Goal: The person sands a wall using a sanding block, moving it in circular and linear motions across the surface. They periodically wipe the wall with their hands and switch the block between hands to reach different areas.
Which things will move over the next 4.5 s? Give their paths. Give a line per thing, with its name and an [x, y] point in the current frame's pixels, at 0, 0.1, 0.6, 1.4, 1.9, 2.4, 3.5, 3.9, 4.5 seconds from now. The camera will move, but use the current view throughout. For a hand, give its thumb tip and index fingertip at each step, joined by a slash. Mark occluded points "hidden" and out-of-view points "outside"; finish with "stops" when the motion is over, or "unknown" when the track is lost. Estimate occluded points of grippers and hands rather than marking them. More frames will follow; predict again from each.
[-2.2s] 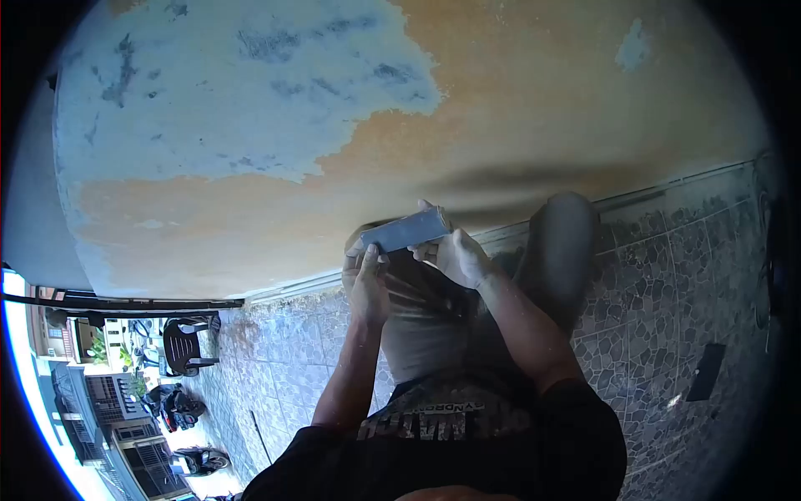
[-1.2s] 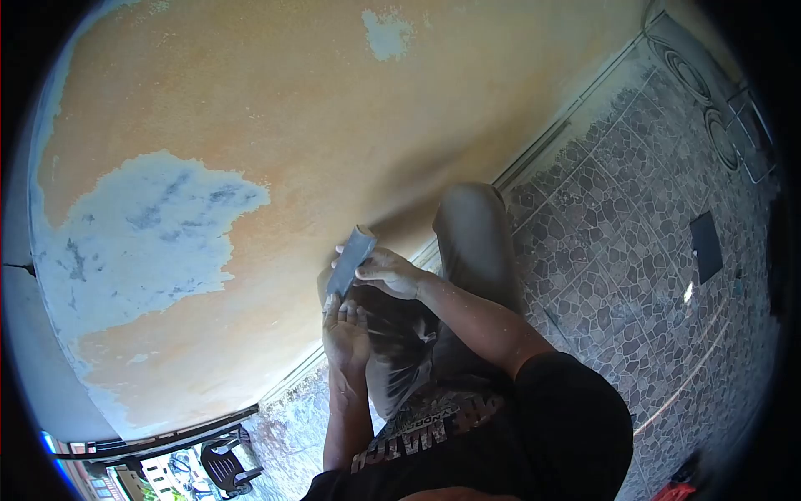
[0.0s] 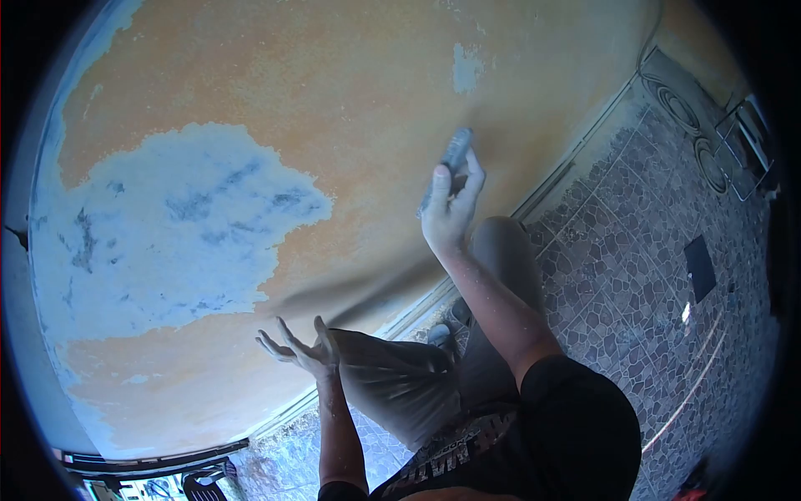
gray sandpaper-wrapped sanding block: [448, 167] [411, 163] [393, 234] [439, 164] [409, 163] [368, 149] [335, 257] [287, 189] [305, 215]
left hand: [318, 320]/[275, 318] [324, 300]/[277, 301] [331, 298]/[288, 302] [335, 299]/[296, 301] [336, 297]/[298, 298] [339, 300]/[304, 299] [343, 300]/[308, 299] unknown
right hand: [442, 166]/[462, 152] [399, 180]/[438, 143] [386, 241]/[412, 212] [432, 165]/[463, 150] [393, 167]/[431, 142] [348, 161]/[389, 121] [327, 265]/[338, 237] [277, 220]/[288, 174] [291, 235]/[311, 192]

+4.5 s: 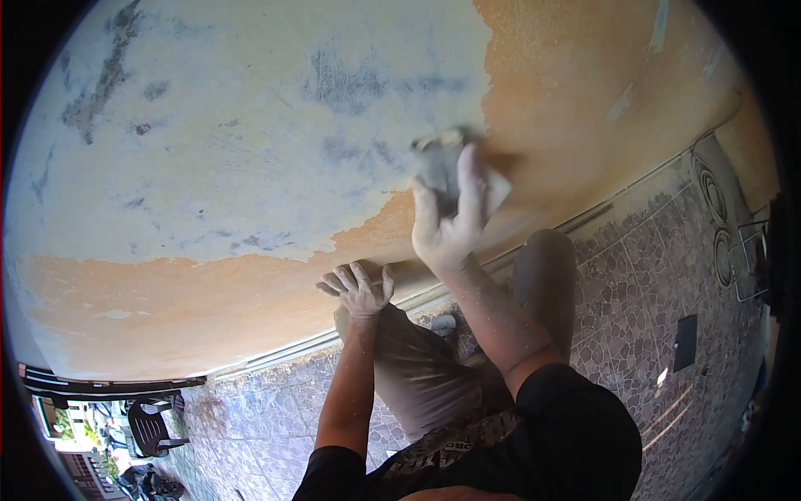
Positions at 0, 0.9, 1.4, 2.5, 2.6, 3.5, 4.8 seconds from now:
gray sandpaper-wrapped sanding block: [443, 169] [371, 182] [395, 214] [501, 233] [494, 237] [483, 227] [492, 226]
left hand: [388, 266]/[356, 259] [391, 271]/[347, 265] [389, 269]/[343, 266] stops
right hand: [408, 184]/[468, 147] [350, 200]/[385, 152] [385, 225]/[413, 195] [498, 226]/[507, 227] [507, 228]/[505, 233] [483, 225]/[504, 216] [497, 222]/[514, 220]

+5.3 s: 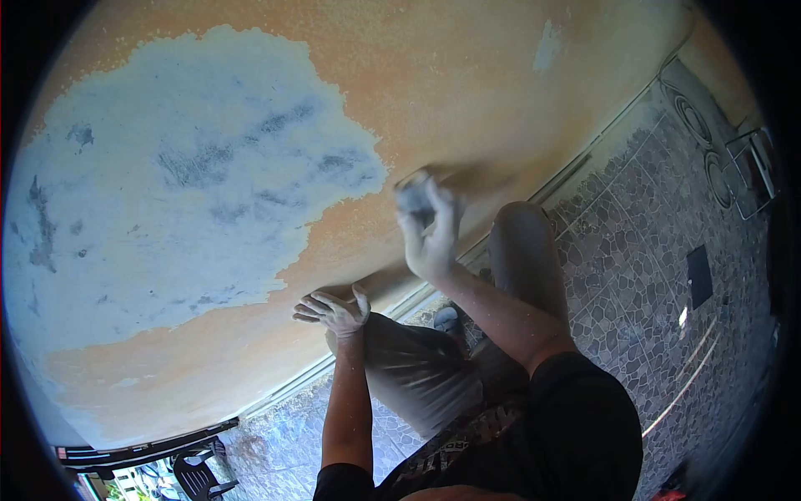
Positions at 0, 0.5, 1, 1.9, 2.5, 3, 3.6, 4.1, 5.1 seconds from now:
gray sandpaper-wrapped sanding block: [416, 202] [369, 233] [375, 243] [417, 209] [410, 216] [437, 169] [395, 175] [391, 206] [397, 282]
right hand: [400, 217]/[426, 181] [368, 246]/[372, 218] [375, 258]/[374, 230] [405, 216]/[432, 187] [393, 228]/[416, 195] [411, 183]/[451, 146] [382, 185]/[417, 149] [384, 217]/[405, 183] [400, 294]/[389, 272]

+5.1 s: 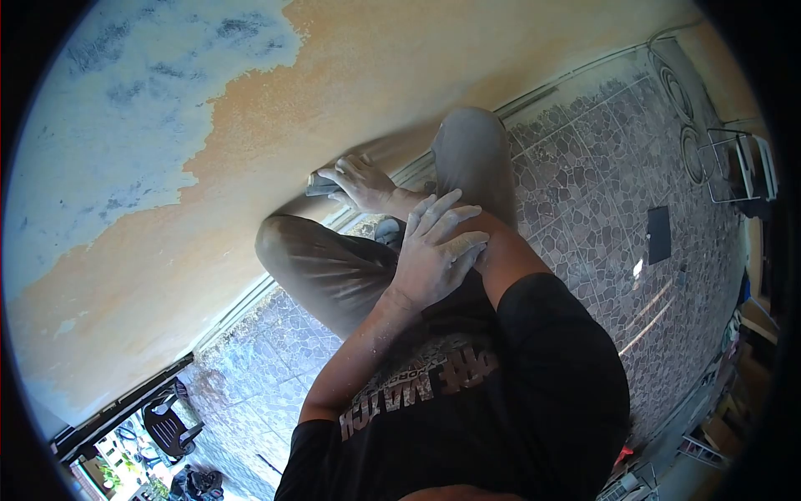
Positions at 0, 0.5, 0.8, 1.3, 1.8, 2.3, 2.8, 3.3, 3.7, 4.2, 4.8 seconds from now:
gray sandpaper-wrapped sanding block: [329, 184] [327, 183] [323, 184] [328, 185] [328, 184] [327, 191] [332, 211] [343, 160] [413, 84] [309, 126] [313, 134]
left hand: [477, 252]/[483, 240] [397, 207]/[398, 204] [368, 198]/[352, 181] [472, 273]/[479, 264] [468, 266]/[470, 259] [365, 232]/[363, 228] [313, 240]/[320, 238] [286, 238]/[284, 231] [289, 184]/[241, 182] [301, 188]/[264, 175] [303, 188]/[266, 177]
right hand: [333, 197]/[321, 172] [332, 198]/[320, 174] [333, 198]/[322, 172] [334, 199]/[321, 173] [332, 199]/[321, 172] [334, 212]/[318, 178] [314, 207]/[313, 197] [332, 133]/[310, 147] [422, 60]/[417, 38] [300, 136]/[309, 104] [315, 145]/[302, 127]

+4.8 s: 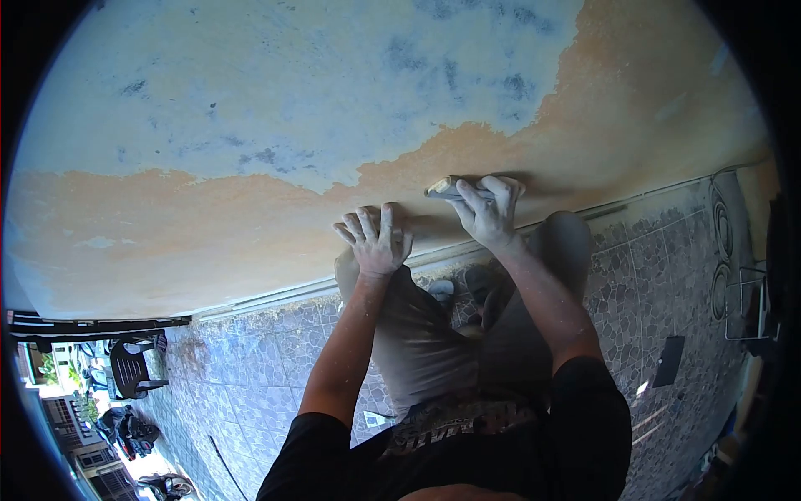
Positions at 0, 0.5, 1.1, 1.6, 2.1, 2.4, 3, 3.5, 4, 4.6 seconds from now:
gray sandpaper-wrapped sanding block: [461, 189] [429, 201] [544, 134] [569, 119] [558, 112] [443, 197] [528, 141] [566, 122] [579, 111] [567, 121]
right hand: [452, 198]/[460, 180] [425, 206]/[433, 184] [521, 136]/[570, 119] [544, 115]/[593, 106] [528, 119]/[580, 102] [433, 206]/[445, 183] [504, 143]/[554, 125] [538, 126]/[582, 116] [552, 106]/[597, 104] [542, 116]/[586, 113]

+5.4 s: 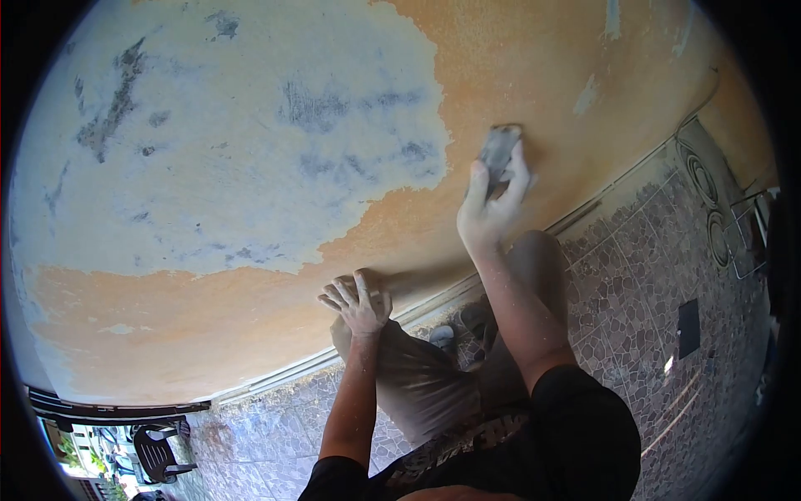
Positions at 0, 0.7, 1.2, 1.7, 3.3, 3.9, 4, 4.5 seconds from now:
gray sandpaper-wrapped sanding block: [497, 159] [383, 238] [374, 251] [398, 249] [487, 199] [432, 220] [468, 226] [499, 191]
right hand: [472, 166]/[512, 144] [383, 249]/[386, 227] [376, 264]/[367, 245] [401, 254]/[403, 233] [514, 196]/[524, 166] [437, 220]/[472, 197] [444, 230]/[473, 214] [471, 190]/[503, 181]

